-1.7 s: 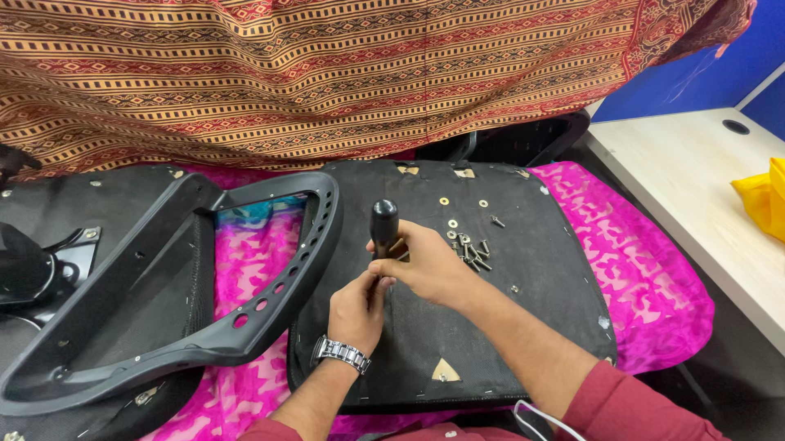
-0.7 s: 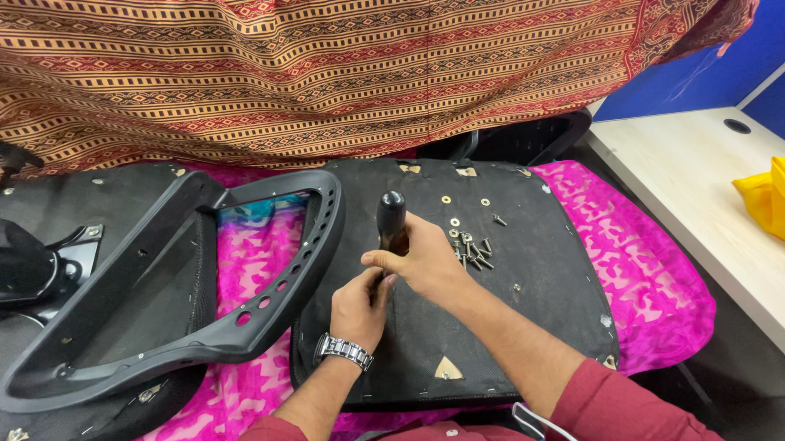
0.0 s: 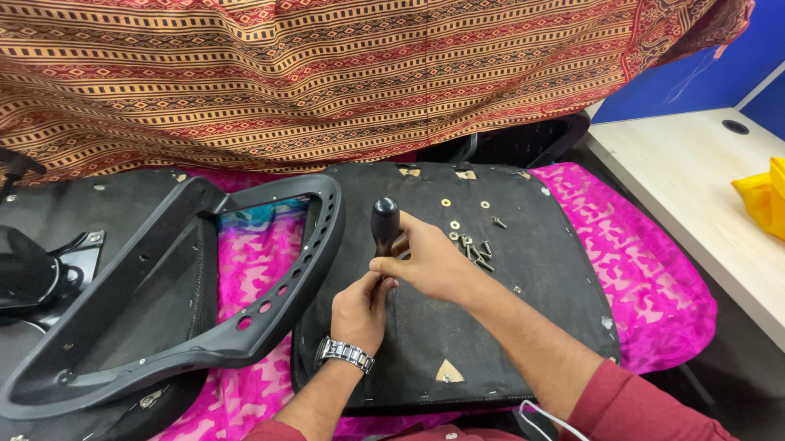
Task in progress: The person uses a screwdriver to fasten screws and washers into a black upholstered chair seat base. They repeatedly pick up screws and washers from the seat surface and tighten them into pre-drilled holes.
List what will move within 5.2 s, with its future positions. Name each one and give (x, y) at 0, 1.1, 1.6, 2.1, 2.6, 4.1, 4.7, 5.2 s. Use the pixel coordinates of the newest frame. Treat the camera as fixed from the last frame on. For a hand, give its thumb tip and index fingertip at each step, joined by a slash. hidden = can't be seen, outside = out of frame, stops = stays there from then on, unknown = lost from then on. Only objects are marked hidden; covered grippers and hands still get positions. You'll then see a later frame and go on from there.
black-handled screwdriver: (384, 244) (393, 245) (383, 248) (377, 246) (378, 246) (447, 288) (472, 276) (486, 271)
left hand: (389, 279)/(387, 278) (387, 282)/(389, 274) (388, 282)/(386, 281) (383, 279)/(387, 281) (385, 281)/(385, 280) (385, 291)/(394, 291) (379, 292)/(388, 293) (405, 292)/(413, 284)
right hand: (377, 266)/(385, 244) (378, 261)/(373, 256) (373, 266)/(373, 259) (371, 266)/(366, 249) (370, 262)/(370, 248) (437, 297)/(452, 288) (460, 282)/(456, 283) (470, 271)/(473, 279)

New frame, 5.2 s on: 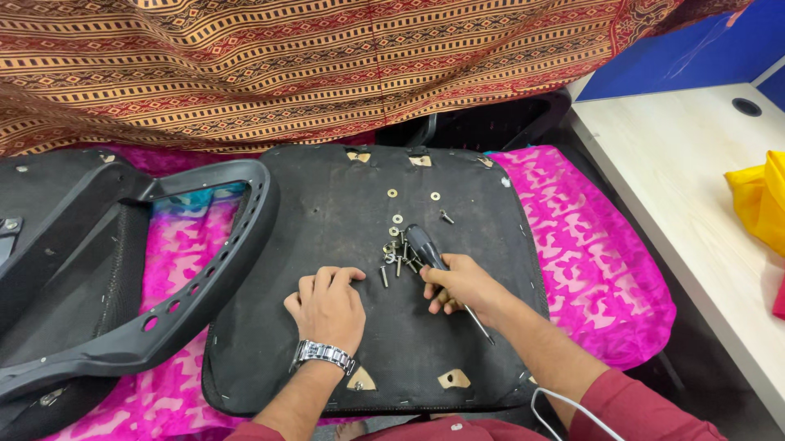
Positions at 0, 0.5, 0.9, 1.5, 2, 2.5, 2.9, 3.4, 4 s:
black-handled screwdriver: (442, 271) (445, 273) (440, 275) (440, 272) (444, 275) (445, 273) (451, 275) (506, 284) (571, 305)
silver screw: (384, 277) (384, 277) (384, 277) (369, 276) (345, 265) (326, 259) (311, 255) (302, 322) (274, 414)
left hand: (349, 290)/(361, 280) (350, 286)/(361, 283) (353, 278)/(360, 271) (373, 282)/(365, 271) (346, 271)/(352, 260) (323, 250)/(327, 243) (318, 255)/(321, 249) (307, 321)/(315, 317) (301, 377)/(273, 386)
right hand: (423, 270)/(427, 278) (424, 275)/(430, 275) (420, 274)/(428, 277) (419, 272)/(427, 278) (424, 275)/(430, 280) (426, 274)/(434, 281) (433, 274)/(437, 282) (486, 282)/(501, 288) (538, 297)/(556, 306)

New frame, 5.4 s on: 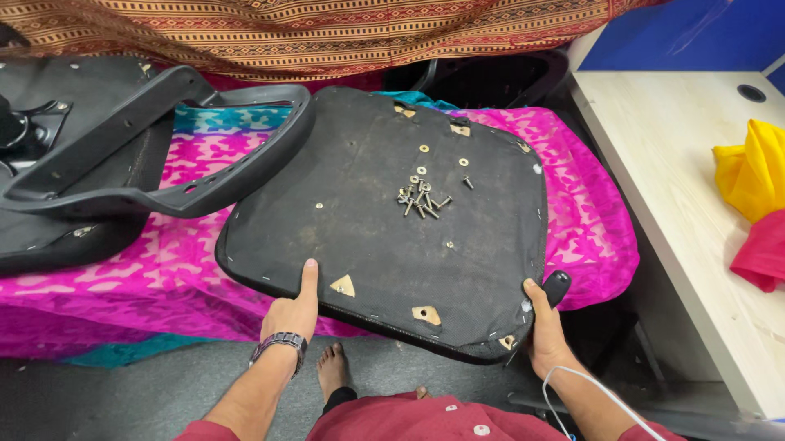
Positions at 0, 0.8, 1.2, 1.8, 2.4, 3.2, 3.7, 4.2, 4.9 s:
black-handled screwdriver: (551, 296) (545, 256) (534, 218) (520, 239) (515, 275) (525, 228) (530, 218) (549, 207) (534, 207)
black upholstered seat base: (390, 214) (351, 220) (341, 222) (328, 221) (316, 233) stops
left hand: (310, 262)/(295, 309) (225, 227)/(200, 271) (228, 245)/(215, 271) (215, 237)/(198, 263) (253, 251)/(254, 237) (475, 247)/(479, 236) (476, 252)/(478, 242) (483, 261)/(483, 235) (486, 261)/(484, 244)
right hand: (530, 283)/(518, 284) (523, 239)/(528, 230) (512, 209)/(518, 207) (496, 237)/(500, 235) (498, 256)/(498, 265) (516, 209)/(507, 213) (523, 198)/(513, 203) (544, 190)/(530, 194) (518, 209)/(514, 192)

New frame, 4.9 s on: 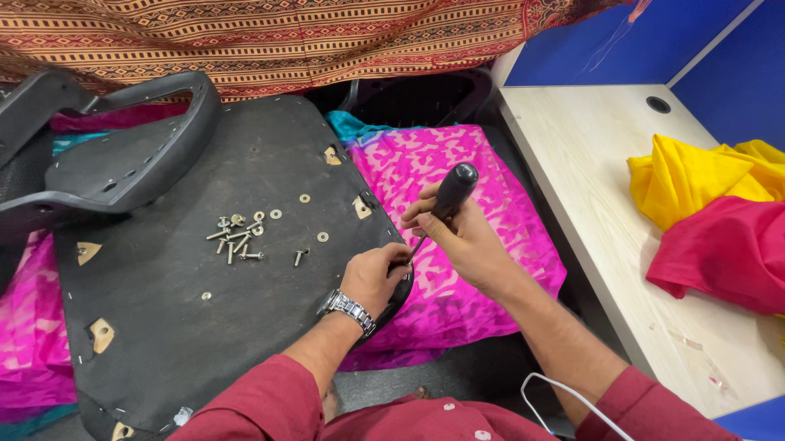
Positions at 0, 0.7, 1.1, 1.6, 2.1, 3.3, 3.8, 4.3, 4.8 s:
black-handled screwdriver: (440, 212) (433, 212) (442, 203) (453, 197) (463, 194) (428, 205) stops
right hand: (423, 215)/(421, 197) (413, 219)/(423, 201) (421, 212)/(432, 198) (434, 197)/(443, 185) (443, 193)/(451, 184) (417, 219)/(420, 200) (409, 226)/(417, 206) (410, 227)/(413, 207) (412, 225)/(409, 216)

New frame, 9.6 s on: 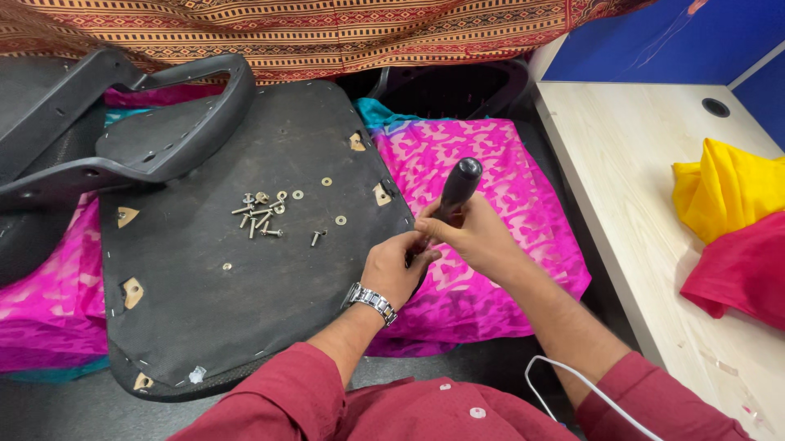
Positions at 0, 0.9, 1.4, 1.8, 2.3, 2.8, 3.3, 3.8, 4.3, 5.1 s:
black-handled screwdriver: (444, 212) (436, 211) (439, 214) (442, 207) (442, 215) (439, 216) (434, 212) (439, 221) (426, 219) (440, 221)

